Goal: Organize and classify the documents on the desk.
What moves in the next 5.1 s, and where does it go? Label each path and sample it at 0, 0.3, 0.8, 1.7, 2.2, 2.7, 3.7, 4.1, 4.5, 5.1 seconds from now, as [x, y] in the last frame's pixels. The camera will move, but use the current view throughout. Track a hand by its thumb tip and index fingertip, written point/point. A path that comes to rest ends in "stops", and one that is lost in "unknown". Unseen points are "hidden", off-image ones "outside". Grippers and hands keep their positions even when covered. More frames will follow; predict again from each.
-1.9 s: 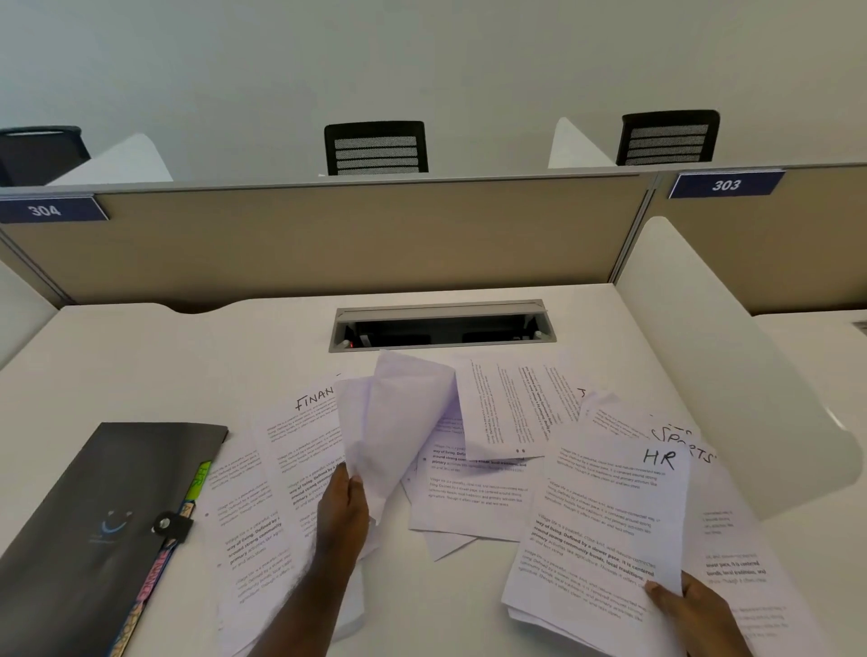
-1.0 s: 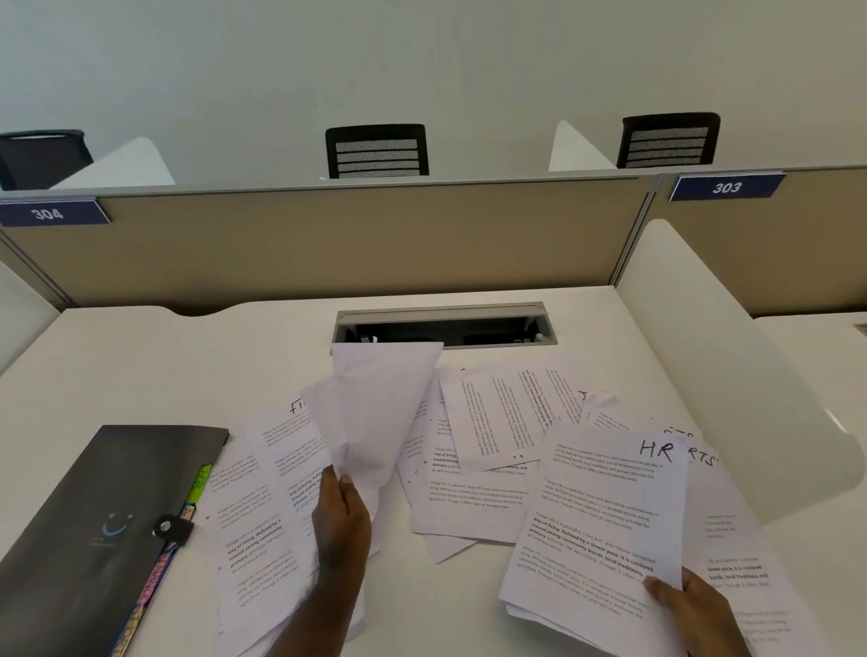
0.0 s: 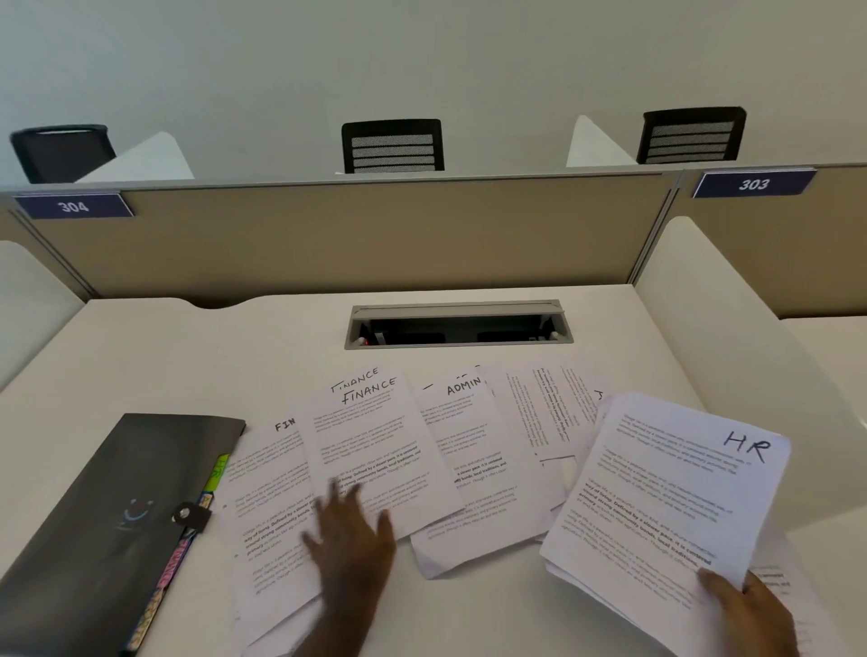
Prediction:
stack of HR papers: [667, 517] [635, 513] [621, 518] [540, 523] [551, 520] [552, 519] [456, 530] [436, 527] [434, 522] [421, 511]
bunch of FINANCE and ADMIN papers: [413, 461] [405, 463] [442, 453] [428, 384] stops
FINANCE sheet: [274, 528] [285, 503] [348, 490] [333, 476] [213, 492] [286, 496] [306, 484] stops
SPORTS sheet: hidden [363, 597] [410, 582] [391, 574] [287, 544] [361, 553] hidden hidden hidden hidden
SPORTS sheet: [671, 503] [671, 503] [671, 503] [671, 503] [671, 503] [671, 503] [671, 503] [658, 495] [664, 483] [590, 470]
SPORTS sheet: hidden hidden hidden hidden hidden hidden hidden [659, 485] [659, 471] [584, 469]
left hand: [391, 512]/[363, 488] [363, 518]/[320, 503] [369, 525]/[325, 509] [325, 519]/[318, 513] [178, 541]/[171, 546] [267, 547]/[267, 541] [394, 537]/[396, 519] [379, 545]/[382, 526] [374, 541]/[378, 523] [360, 526]/[365, 508]
right hand: [702, 570]/[709, 568] [674, 564]/[680, 556] [662, 569]/[664, 558] [594, 560]/[588, 547] [599, 555]/[594, 545] [601, 552]/[599, 540] [574, 528]/[580, 502] [612, 609]/[639, 552] [682, 585]/[676, 536] [644, 591]/[617, 515]

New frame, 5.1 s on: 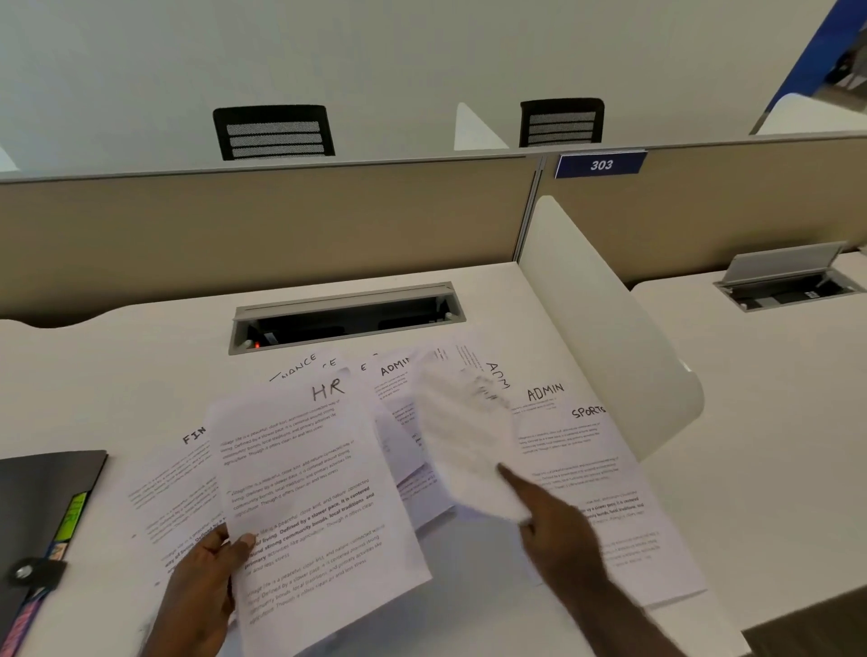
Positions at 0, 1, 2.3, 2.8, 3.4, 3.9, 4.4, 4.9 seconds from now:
stack of HR papers: [317, 508] [219, 493] [309, 530] [300, 532] [301, 535] [301, 522] [311, 516] [327, 504]
SPORTS sheet: [467, 436] [443, 486] [424, 502] stops
SPORTS sheet: [467, 436] [382, 525] stops
ADMIN sheet: [474, 363] [474, 363] [460, 370] [444, 374] stops
left hand: [248, 538]/[253, 518] [166, 542]/[173, 529] [265, 573]/[257, 560] [247, 588]/[244, 577] [248, 587]/[246, 572] [248, 583]/[245, 564] [261, 575]/[261, 558] [278, 552]/[276, 533]
right hand: [524, 536]/[497, 473] [517, 608]/[477, 521] [411, 406]/[425, 382] [402, 408]/[411, 375] [414, 404]/[422, 374] [387, 374]/[378, 349] [380, 360]/[368, 339] [366, 354]/[372, 357]

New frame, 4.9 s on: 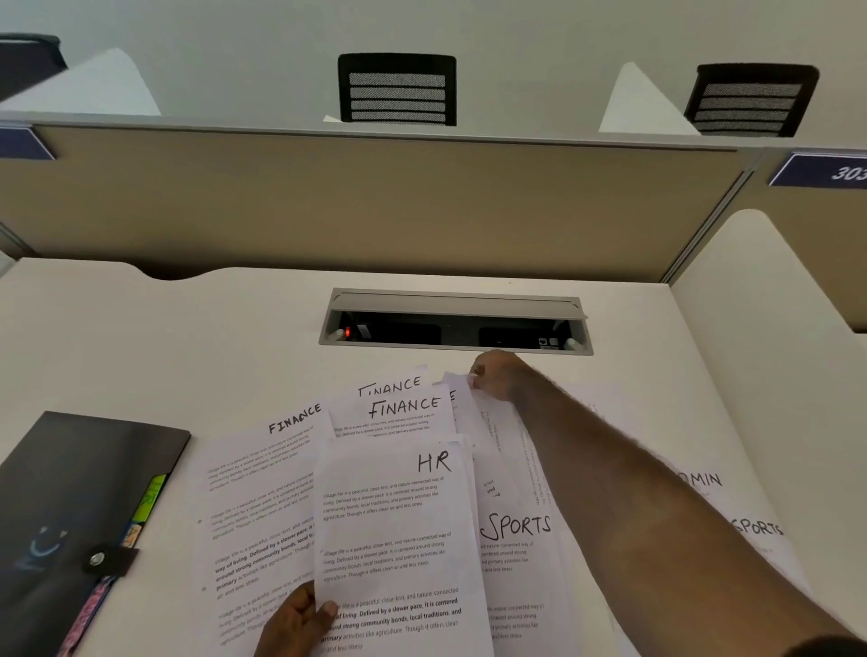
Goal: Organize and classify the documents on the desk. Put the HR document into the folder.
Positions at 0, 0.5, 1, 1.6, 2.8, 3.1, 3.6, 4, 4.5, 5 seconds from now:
stack of HR papers: [400, 558] [402, 556] [400, 555] [406, 536] [437, 608] [411, 559] [392, 514] [395, 473] [284, 525] [223, 591]
single HR sheet: [463, 381] [467, 364] [478, 331] [541, 307] [442, 606] [409, 564] [390, 517] [392, 476] [280, 528] [219, 594]
left hand: [340, 604]/[341, 582] [338, 608]/[340, 585] [339, 606]/[340, 582] [332, 551]/[341, 528] [324, 572]/[363, 562] [341, 588]/[354, 529] [341, 529]/[344, 505] [330, 493]/[336, 472] [52, 515]/[61, 503] [93, 596]/[76, 554]
right hand: [468, 379]/[474, 382] [479, 362]/[489, 356] [517, 271]/[512, 270] [758, 40]/[762, 29] [493, 595]/[493, 556] [468, 556]/[474, 540] [433, 549]/[448, 498] [419, 527]/[432, 489] [319, 549]/[322, 519] [268, 592]/[268, 573]

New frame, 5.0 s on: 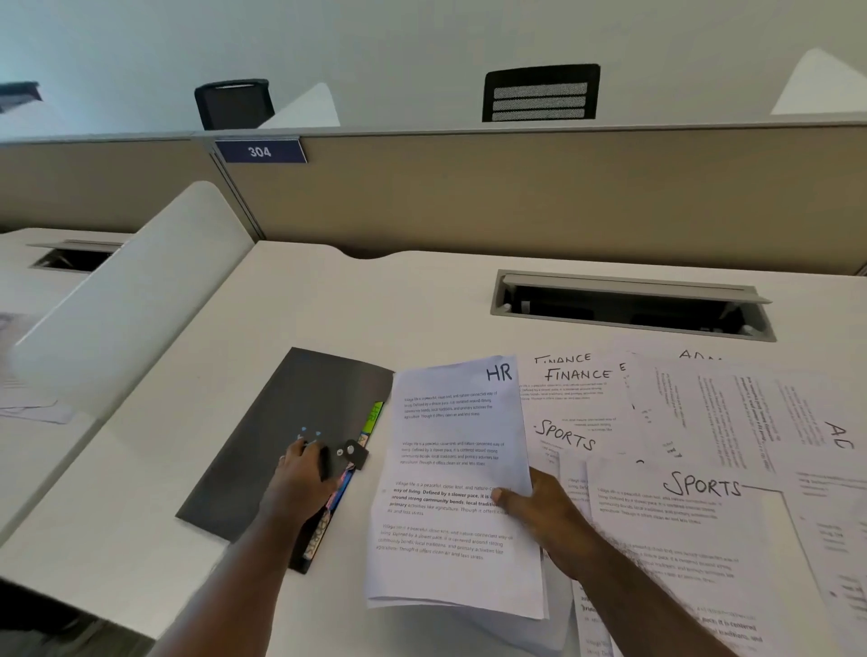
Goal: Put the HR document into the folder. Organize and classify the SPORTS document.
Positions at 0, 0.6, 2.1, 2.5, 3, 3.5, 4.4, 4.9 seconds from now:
stack of HR papers: [457, 481] [452, 484] [354, 437] [331, 441] [331, 414] hidden hidden hidden
dark grey expanding folder: [291, 447] [293, 450] [272, 431] [284, 433] [297, 422] [306, 428] [555, 523] [555, 523]
single HR sheet: [457, 481] [452, 484] [354, 437] [331, 441] [331, 414] hidden hidden hidden
SPORTS sheet: [684, 562] [684, 562] [684, 562] [684, 562] [684, 562] [684, 562] [719, 598] [778, 574]
left hand: [338, 480]/[323, 450] [343, 480]/[320, 442] [295, 418]/[304, 396] [304, 416]/[308, 388] [318, 417]/[318, 386] [352, 443]/[344, 435] [634, 590]/[611, 521] [628, 577]/[606, 515]
right hand: [492, 488]/[491, 474] [486, 490]/[486, 474] [387, 441]/[390, 422] [335, 434]/[341, 427] [322, 456]/[325, 459] [603, 500]/[586, 483] [744, 600]/[801, 552] [835, 582]/[836, 570]

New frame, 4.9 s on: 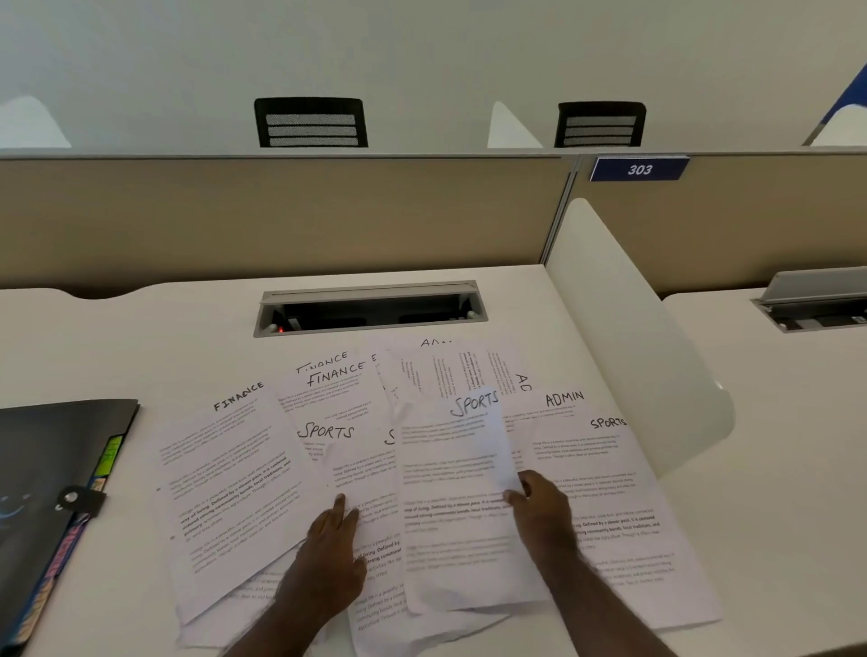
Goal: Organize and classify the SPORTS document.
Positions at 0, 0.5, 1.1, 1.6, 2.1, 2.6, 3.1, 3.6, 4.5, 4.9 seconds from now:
SPORTS sheet: [463, 501] [489, 466] [417, 494] [414, 494] [408, 493] [377, 475] [440, 491] [502, 465] stops
SPORTS sheet: [379, 535] [379, 535] [379, 535] [379, 535] [379, 535] [379, 535] [379, 535] [379, 535] [390, 531] [400, 526]
SPORTS sheet: [626, 517] [626, 517] [615, 515] [615, 514] [454, 412] [454, 472] [452, 483] [508, 462] stops
left hand: [368, 549]/[354, 500] [393, 488]/[394, 471] [368, 499]/[368, 480] [364, 498]/[363, 477] [383, 484]/[388, 464] [372, 455]/[394, 447] [391, 475]/[396, 456] [373, 517]/[339, 500] [380, 544]/[340, 511] [369, 535]/[362, 515]
right hand: [509, 492]/[512, 483] [536, 474]/[536, 466] [544, 546]/[582, 505] [578, 518]/[587, 500] [460, 461]/[465, 418] [377, 532]/[401, 462] [496, 471]/[504, 444] [558, 496]/[549, 485] stops

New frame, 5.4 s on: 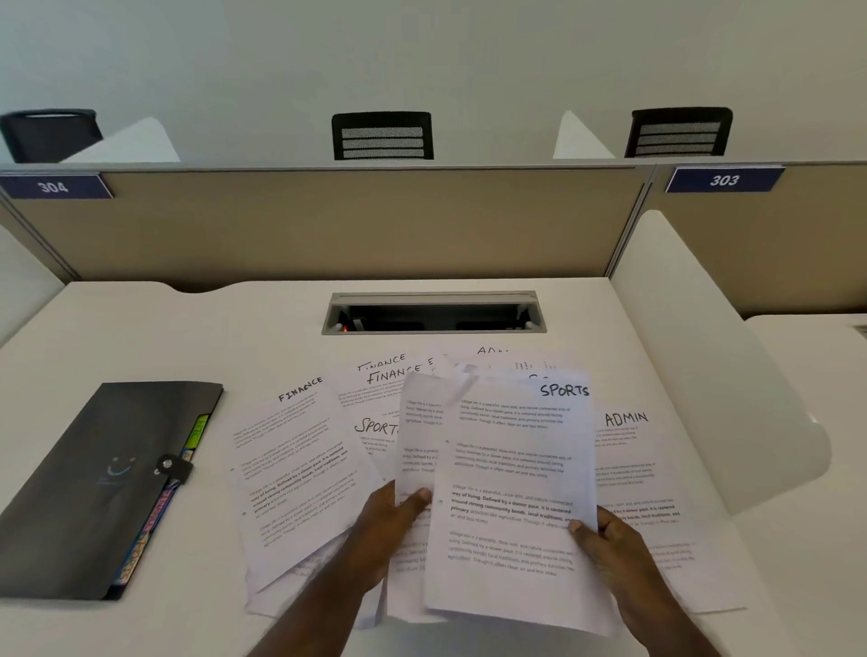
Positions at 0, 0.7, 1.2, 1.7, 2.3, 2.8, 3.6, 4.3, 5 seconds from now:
SPORTS sheet: [382, 454] [382, 454] [382, 454] [386, 460] [385, 456] [417, 405] [534, 499] [408, 467] [314, 424]
SPORTS sheet: [515, 494] [506, 487] [551, 483] [542, 488] [539, 495] [494, 502] [519, 495] [440, 466] [392, 431]
SPORTS sheet: [423, 488] [499, 493] [551, 487] [542, 491] [539, 497] [494, 504] [520, 498] [434, 469] [374, 429]
SPORTS sheet: [518, 494] [508, 487] [554, 483] [545, 488] [541, 495] [497, 502] [519, 495] [440, 466] [392, 431]
left hand: [434, 490]/[440, 482] [430, 484]/[429, 492] [395, 558]/[383, 519] [403, 529]/[379, 506] [393, 508]/[385, 507] [446, 441]/[434, 448] [501, 473]/[473, 430] [401, 476]/[404, 450] [345, 447]/[348, 418]
right hand: [571, 526]/[562, 510] [553, 528]/[546, 510] [598, 526]/[593, 508] [592, 528]/[587, 515] [587, 535]/[581, 519] [546, 535]/[535, 516] [535, 555]/[539, 521] [473, 491]/[478, 475] [407, 468]/[423, 425]

